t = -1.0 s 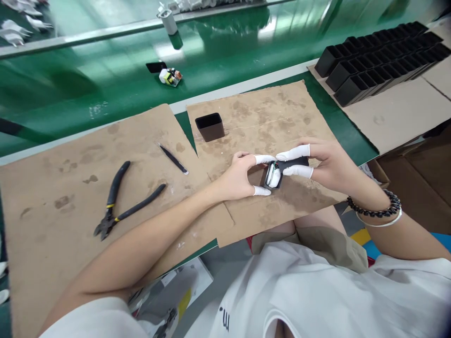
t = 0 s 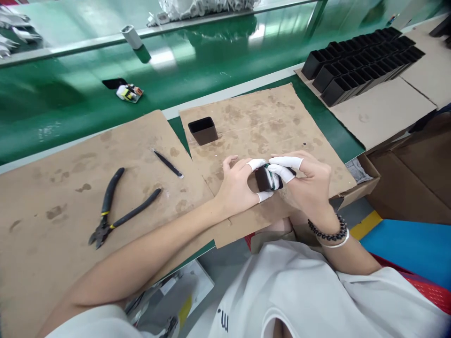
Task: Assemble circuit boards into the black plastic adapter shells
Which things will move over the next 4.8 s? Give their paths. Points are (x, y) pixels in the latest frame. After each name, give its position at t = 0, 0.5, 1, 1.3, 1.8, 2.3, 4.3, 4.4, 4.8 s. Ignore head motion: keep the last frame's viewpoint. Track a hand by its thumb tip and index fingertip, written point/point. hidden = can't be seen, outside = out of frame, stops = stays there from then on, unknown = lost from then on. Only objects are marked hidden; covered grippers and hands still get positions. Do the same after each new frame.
black plastic adapter shell: (264, 178) (260, 177) (290, 148) (276, 156) (260, 162) (254, 172) hidden hidden (135, 60)
circuit board with black plug cap: (273, 177) (267, 174) (317, 148) (288, 156) hidden hidden hidden hidden hidden
circuit board with black plug cap: (128, 92) (128, 92) (128, 92) (128, 92) (128, 92) (128, 92) outside (30, 74) (304, 134)
left hand: (271, 190)/(266, 166) (260, 185)/(259, 172) (242, 164)/(241, 137) (243, 165)/(246, 144) (273, 183)/(262, 144) (278, 192)/(264, 156) unknown
right hand: (276, 161)/(268, 163) (259, 181)/(264, 166) (288, 165)/(293, 155) (282, 168)/(287, 157) (272, 159)/(262, 164) (283, 153)/(275, 162) outside (79, 95)/(71, 73) (299, 143)/(306, 135)

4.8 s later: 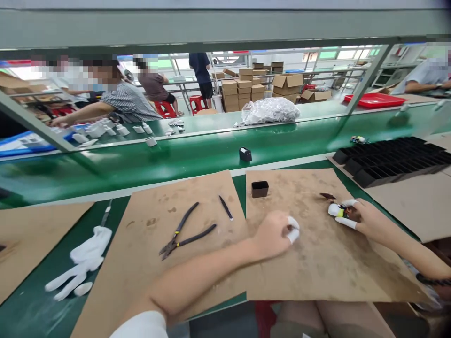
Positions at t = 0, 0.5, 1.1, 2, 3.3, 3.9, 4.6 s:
black plastic adapter shell: (260, 189) (269, 197) (292, 212) (301, 237) stops
circuit board with black plug cap: (336, 209) (355, 207) (325, 215) (324, 230) (313, 237) (312, 239) (316, 240)
left hand: (296, 229)/(298, 230) (278, 208)/(266, 186) (296, 224)/(291, 201) (302, 247)/(301, 226) (308, 249)/(306, 219) (306, 250)/(307, 221) (308, 254)/(309, 223)
right hand: (333, 216)/(339, 209) (345, 209)/(337, 204) (316, 231)/(322, 208) (312, 248)/(316, 219) (309, 258)/(315, 226) (310, 257)/(315, 226) (313, 265)/(321, 229)

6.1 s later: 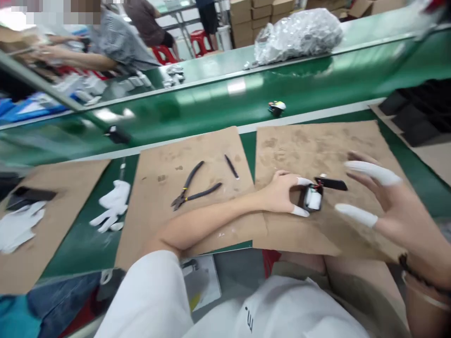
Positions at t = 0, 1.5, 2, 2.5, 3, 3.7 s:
black plastic adapter shell: (307, 197) (331, 193) (356, 186) (347, 182) (328, 183) (303, 192)
circuit board with black plug cap: (315, 198) (341, 192) (371, 186) (360, 185) (349, 185) (312, 192)
left hand: (310, 218)/(316, 189) (293, 180)/(290, 160) (290, 180)/(293, 168) (292, 182)/(295, 172) (310, 201)/(310, 167) (312, 203)/(309, 188)
right hand: (334, 200)/(337, 166) (336, 200)/(333, 192) (342, 200)/(339, 192) (360, 179)/(342, 180) (326, 190)/(346, 174) (325, 198)/(312, 197)

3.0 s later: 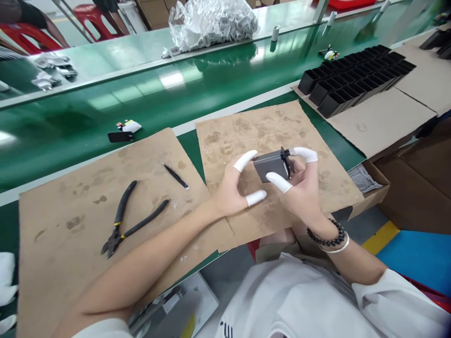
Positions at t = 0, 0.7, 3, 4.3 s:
black plastic adapter shell: (271, 166) (258, 180) (283, 169) (241, 173)
circuit board with black plug cap: (286, 163) (262, 178) hidden hidden
circuit board with black plug cap: (128, 128) (128, 128) hidden (238, 152)
left hand: (262, 187)/(255, 155) (266, 188)/(260, 174) unknown
right hand: (270, 174)/(283, 154) (273, 180)/(261, 183) (293, 174)/(293, 169) (286, 171)/(267, 154)

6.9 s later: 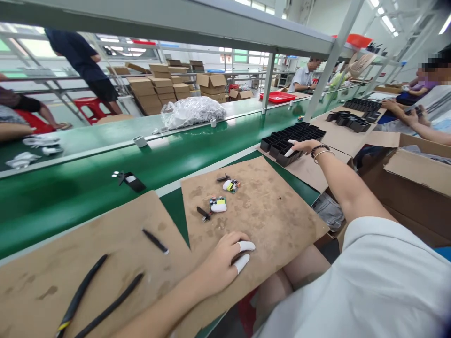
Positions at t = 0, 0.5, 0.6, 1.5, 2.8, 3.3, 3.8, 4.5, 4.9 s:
circuit board with black plug cap: (230, 185) (230, 185) (230, 185) (230, 185) (235, 180) (243, 236) (243, 236) (241, 235) (239, 237)
row of black plastic shells: hidden hidden (230, 159) (172, 210) stops
black plastic adapter shell: hidden hidden hidden (182, 165) (234, 230) (233, 237) stops
left hand: (246, 252)/(256, 250) (251, 252)/(257, 248) (251, 252)/(257, 249) (246, 245)/(251, 238) (248, 246)/(237, 217) (246, 249)/(237, 219) stops

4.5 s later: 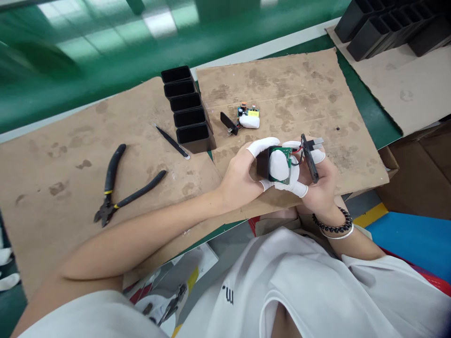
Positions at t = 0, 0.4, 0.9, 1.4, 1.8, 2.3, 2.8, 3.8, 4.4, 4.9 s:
circuit board with black plug cap: (281, 164) (279, 166) (276, 163) (273, 162) (285, 159) (291, 166) (340, 129) hidden hidden hidden
black plastic adapter shell: (264, 163) (265, 165) (265, 165) (262, 166) (270, 166) (274, 173) (317, 139) (285, 154) (278, 169) (281, 172)
left hand: (278, 179)/(280, 146) (278, 179)/(280, 147) (279, 179)/(277, 148) (274, 174)/(271, 145) (274, 178)/(276, 146) (276, 178)/(281, 148) (274, 174)/(269, 139) (288, 184)/(274, 137) (291, 184)/(267, 164) (287, 187)/(267, 163)
right hand: (274, 185)/(285, 155) (272, 184)/(282, 157) (283, 174)/(282, 142) (263, 177)/(264, 154) (290, 167)/(288, 152) (302, 179)/(299, 157) (302, 165)/(313, 139) (300, 154)/(291, 156) (290, 168)/(287, 168) (278, 177)/(274, 172)

